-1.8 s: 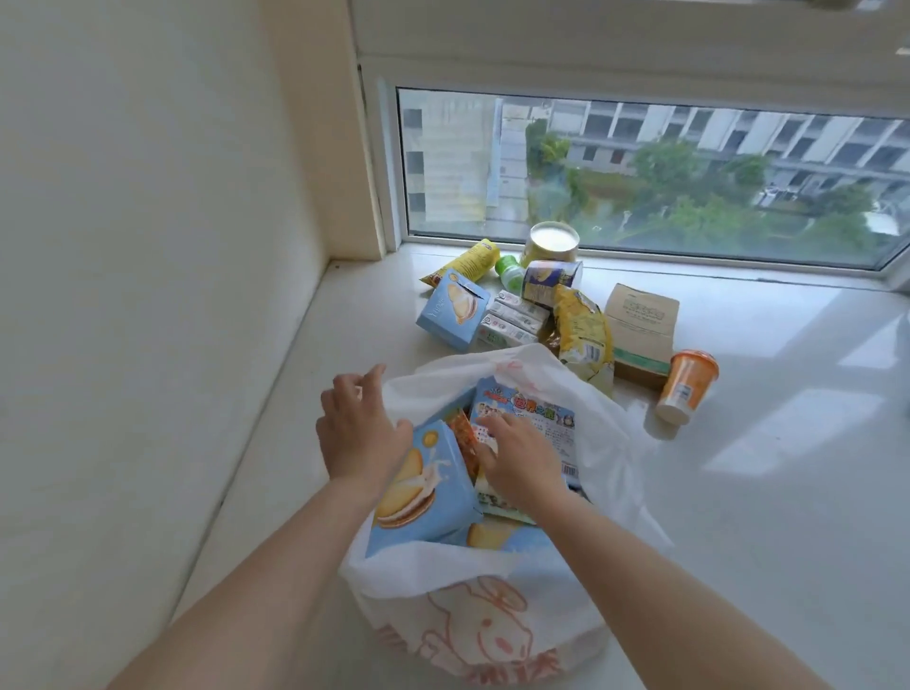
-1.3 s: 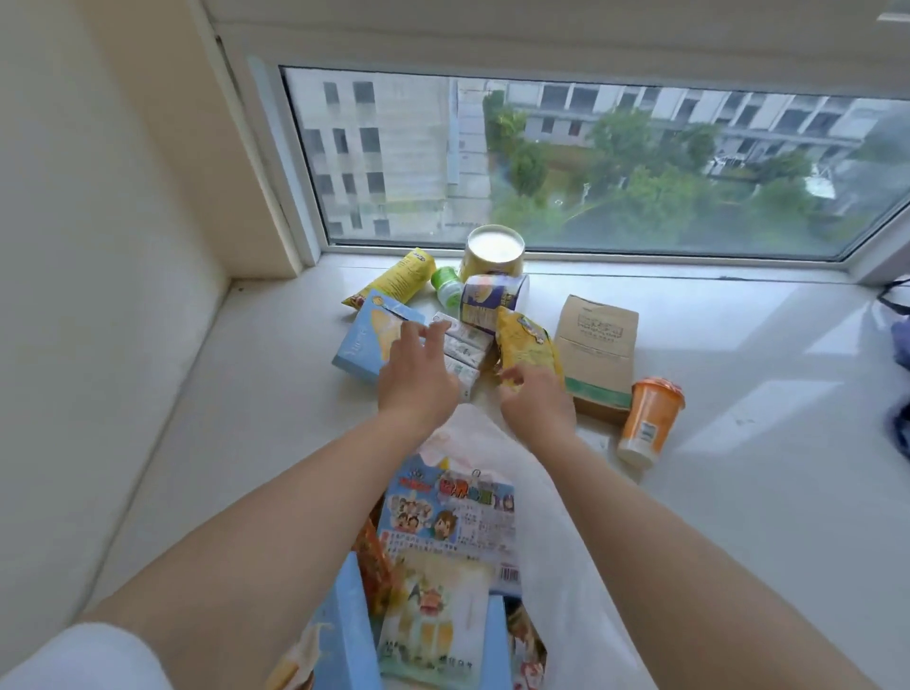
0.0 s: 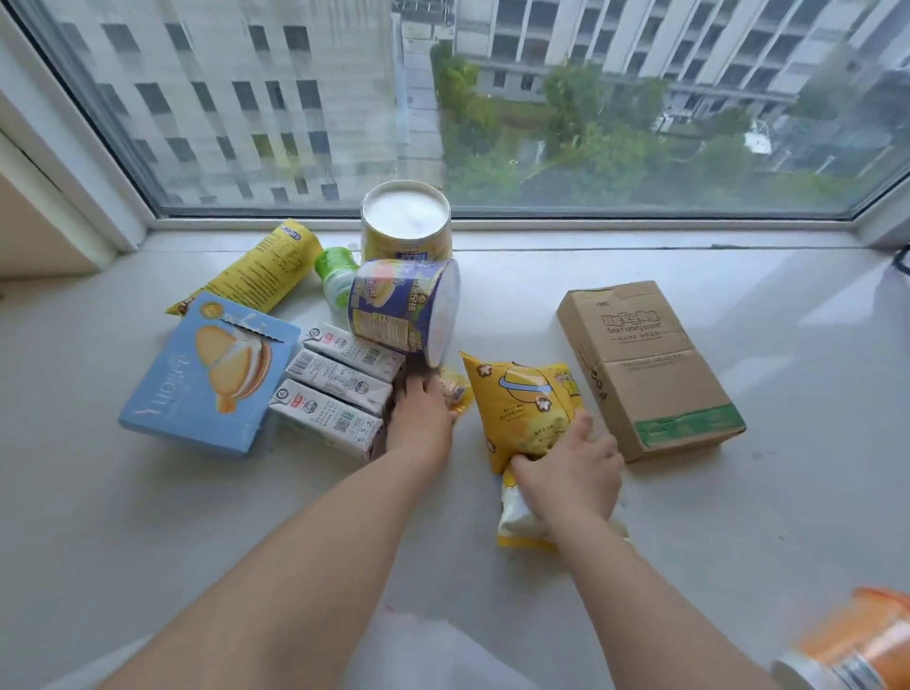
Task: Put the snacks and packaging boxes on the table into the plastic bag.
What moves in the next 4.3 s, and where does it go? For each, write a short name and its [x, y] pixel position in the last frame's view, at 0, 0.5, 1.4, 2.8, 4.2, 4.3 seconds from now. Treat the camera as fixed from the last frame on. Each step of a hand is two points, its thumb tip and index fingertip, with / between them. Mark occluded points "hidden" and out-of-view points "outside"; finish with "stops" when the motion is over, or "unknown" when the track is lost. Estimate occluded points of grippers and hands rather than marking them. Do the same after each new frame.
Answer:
white plastic bag: [419, 657] [419, 657] [419, 657] [419, 657] [303, 677] [295, 684]
yellow and white chip bag: [533, 441] [516, 453] [509, 462] outside outside outside
small orange snack packet: [452, 391] [382, 414] [362, 467] hidden outside hidden
white milk carton: [327, 417] [314, 410] [348, 449] hidden hidden hidden
left hand: [448, 408]/[433, 377] [359, 424]/[343, 408] [349, 480]/[328, 447] outside outside outside
right hand: [520, 453]/[585, 414] [495, 468]/[562, 417] [512, 486]/[562, 442] outside outside outside

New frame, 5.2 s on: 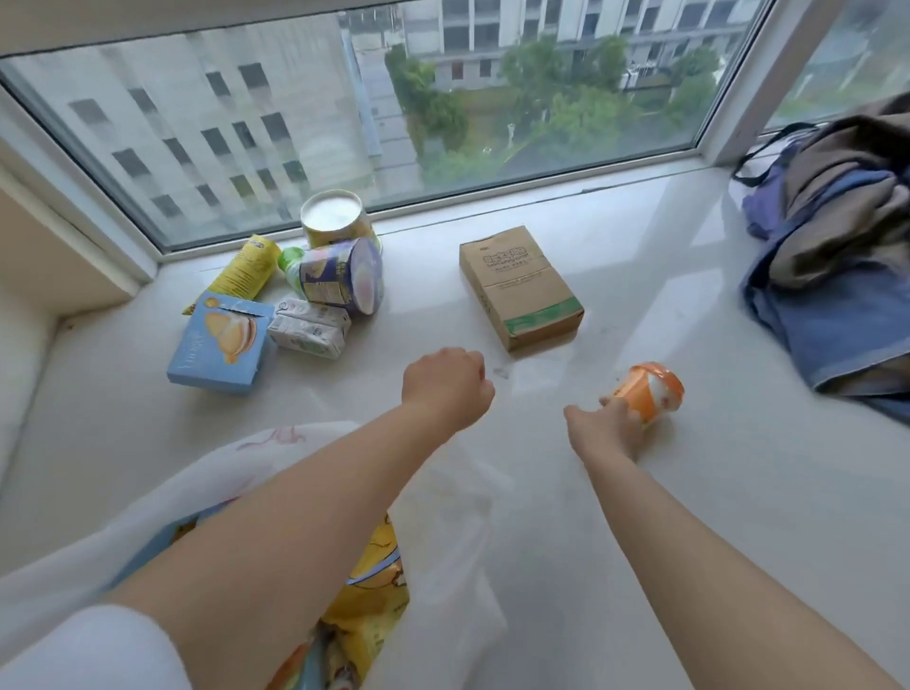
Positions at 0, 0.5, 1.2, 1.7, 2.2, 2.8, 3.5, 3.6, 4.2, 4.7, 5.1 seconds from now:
white plastic bag: [355, 569] [355, 569] [355, 569] [355, 569] [355, 569] [355, 569] [355, 569] [355, 569] [355, 569] [352, 580] [334, 598]
orange drink cup: [643, 397] [634, 363] [591, 308] [583, 305] [540, 340] [267, 598] [185, 683] outside outside outside hidden
brown cardboard box with green stripe: [520, 287] [520, 287] [523, 278] [505, 269] [395, 258] outside outside outside outside outside outside
left hand: [483, 368]/[477, 370] [514, 331]/[497, 323] [507, 293]/[487, 303] [500, 286]/[492, 300] [378, 291]/[377, 314] outside outside outside outside outside outside
right hand: [574, 406]/[603, 400] [609, 369]/[670, 343] [572, 322]/[614, 280] [559, 321]/[614, 281] [502, 358]/[575, 282] [190, 669]/[273, 557] outside/[224, 606] outside/[218, 613] outside outside outside

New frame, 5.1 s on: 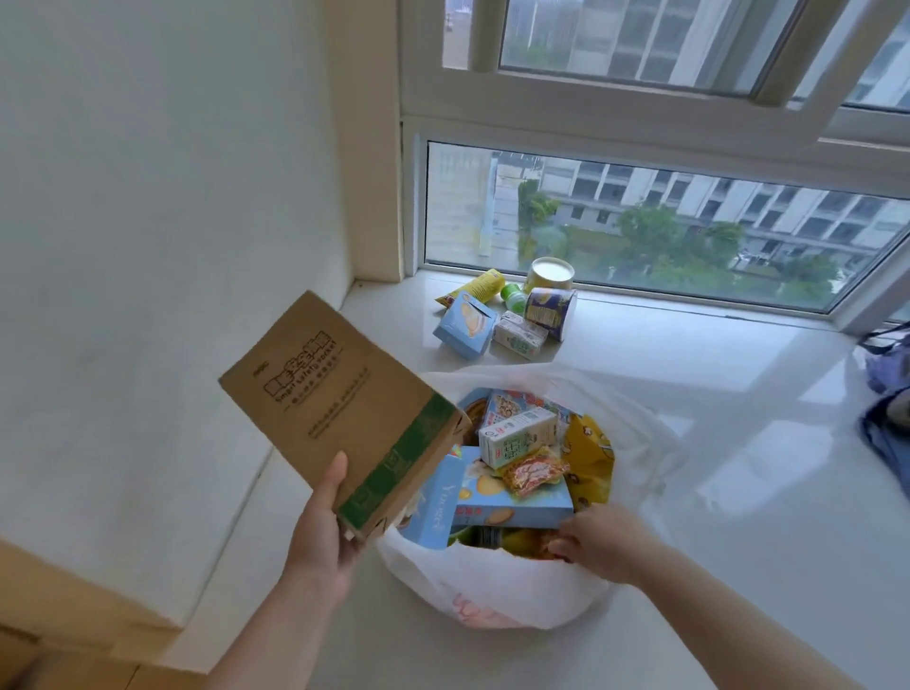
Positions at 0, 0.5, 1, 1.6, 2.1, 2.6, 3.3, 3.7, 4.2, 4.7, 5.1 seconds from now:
white plastic bag: [519, 498] [513, 523] [517, 502] [517, 502] [522, 506] [530, 495] [516, 504] [493, 498] stops
brown cardboard box with green stripe: [346, 413] [548, 378] [521, 520] [528, 520] [505, 526] [559, 498] [556, 529] [549, 501] stops
left hand: [346, 452]/[366, 449] [492, 418]/[470, 397] [495, 518]/[529, 466] [539, 515]/[570, 475] [412, 449]/[377, 408] [377, 439]/[387, 461] [423, 417]/[423, 442] [456, 324]/[439, 321] [472, 307]/[464, 307] [466, 319]/[455, 303] [462, 330]/[442, 329]
right hand: [540, 535]/[555, 534] [615, 487]/[628, 518] [627, 482]/[634, 511] [599, 480]/[612, 511] [532, 508]/[546, 458] [526, 507]/[534, 461] [515, 501]/[523, 473] [505, 369]/[507, 373] [520, 330]/[519, 334] [517, 331]/[524, 321] [505, 346]/[513, 335]

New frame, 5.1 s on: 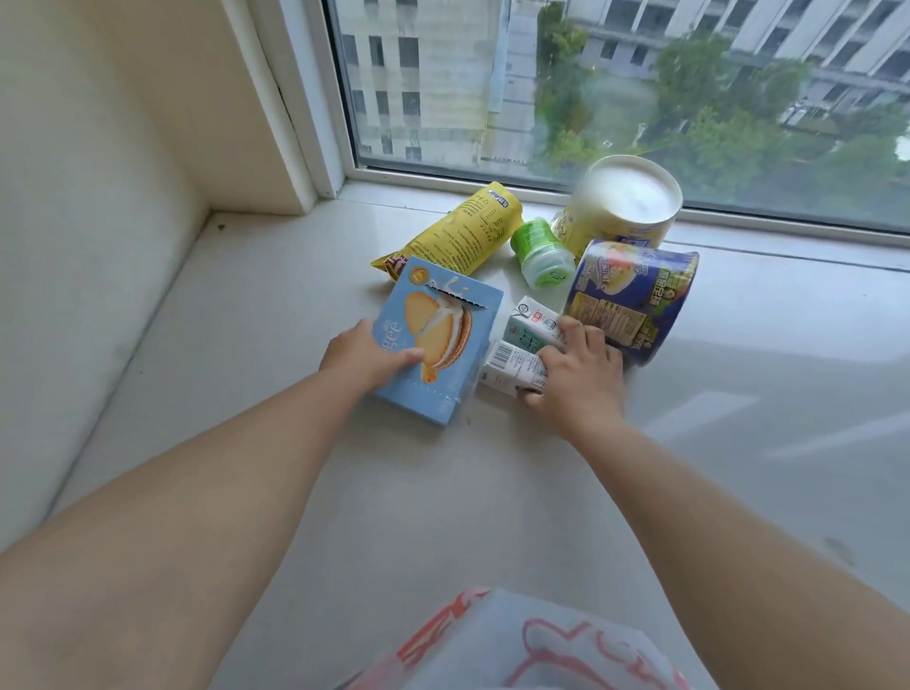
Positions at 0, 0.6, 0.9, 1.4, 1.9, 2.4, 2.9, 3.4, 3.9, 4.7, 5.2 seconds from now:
pair of white milk cartons: [529, 353] [527, 377] [536, 417] [619, 457] outside outside outside outside outside outside outside
light blue biscuit box: [432, 340] [430, 374] [427, 399] [436, 395] outside outside outside outside outside outside outside
left hand: [424, 349]/[385, 337] [433, 390]/[396, 390] [428, 414]/[391, 427] [415, 404]/[373, 418] unknown
right hand: [518, 389]/[537, 354] [509, 410]/[523, 368] [512, 443]/[527, 407] [578, 468]/[616, 429] unknown

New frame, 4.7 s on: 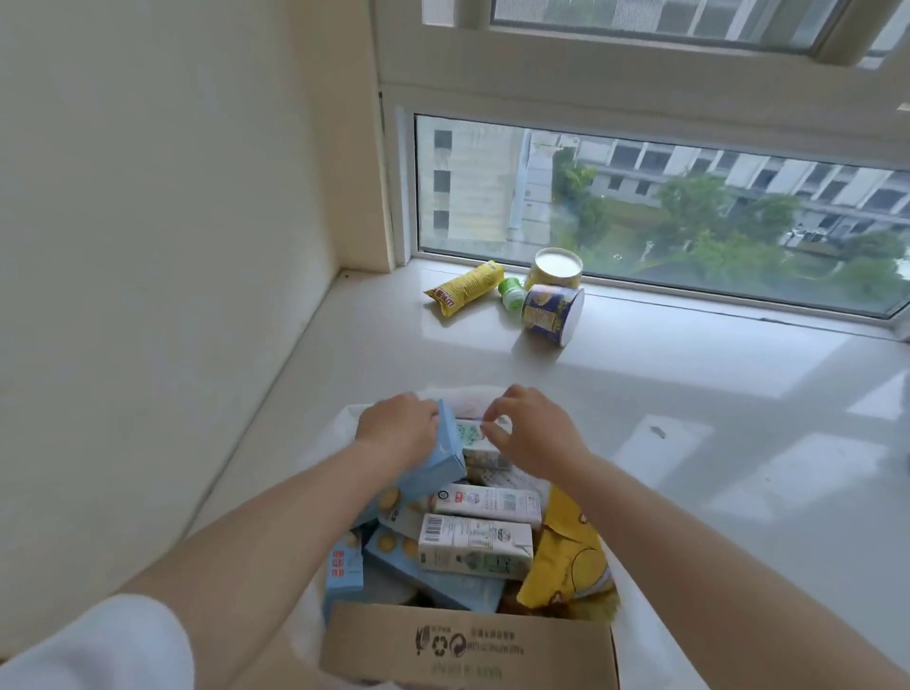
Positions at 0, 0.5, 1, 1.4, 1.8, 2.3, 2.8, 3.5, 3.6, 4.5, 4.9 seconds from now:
long yellow snack pack: [465, 287] [465, 287] [469, 280] [469, 284] [462, 308] [473, 318] [481, 331] [488, 451] [482, 450] [577, 464] [518, 508]
purple instant noodle cup: [552, 314] [552, 314] [551, 304] [555, 311] [556, 321] [566, 355] [555, 387] [596, 499] [592, 496] [678, 433] [619, 450]
small green gum bottle: [513, 296] [513, 296] [513, 296] [513, 296] [510, 309] [504, 345] stops
left hand: [430, 408]/[434, 409] [472, 321]/[471, 321] [470, 309]/[467, 299] [470, 304]/[461, 276] [458, 327]/[449, 304] [467, 341]/[451, 314] [482, 367]/[455, 323] [477, 474]/[470, 392] [467, 472]/[463, 388] [555, 476]/[538, 419] [480, 401]/[483, 388]
right hand: [480, 419]/[480, 417] [517, 338]/[521, 332] [527, 305]/[549, 286] [525, 296]/[554, 284] [524, 321]/[541, 297] [538, 334]/[552, 317] [572, 352]/[567, 331] [631, 460]/[622, 476] [632, 461]/[624, 481] [761, 429]/[683, 420] [686, 433]/[642, 433]

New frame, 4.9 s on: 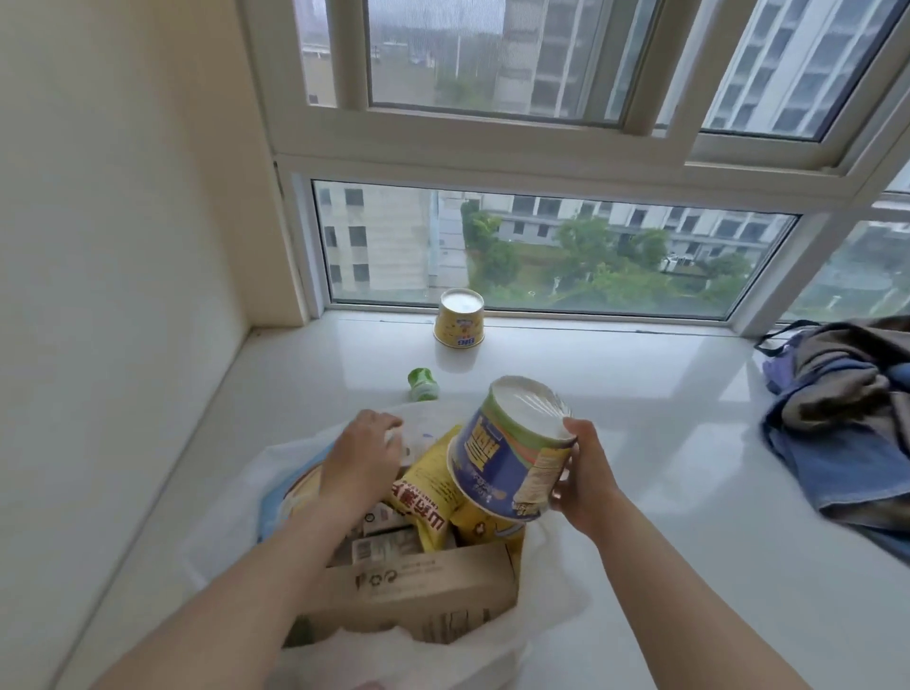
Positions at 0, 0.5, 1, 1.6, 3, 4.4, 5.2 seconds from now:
white plastic bag: [391, 548] [390, 580] [417, 551] [428, 548] [403, 532] [403, 468] hidden
purple instant noodle cup: [512, 450] [380, 460] [357, 485] [308, 512] [337, 502] [337, 502] hidden
left hand: [389, 428]/[393, 416] [254, 535]/[198, 552] [230, 481]/[228, 519] [231, 476]/[238, 511] [222, 362]/[253, 360] [406, 340]/[397, 337] [439, 382]/[419, 364]
right hand: [557, 423]/[532, 433] [400, 427]/[393, 435] [348, 450]/[359, 444] [311, 496]/[329, 449] [556, 421]/[549, 435] [464, 350]/[466, 377] [462, 341]/[468, 329]

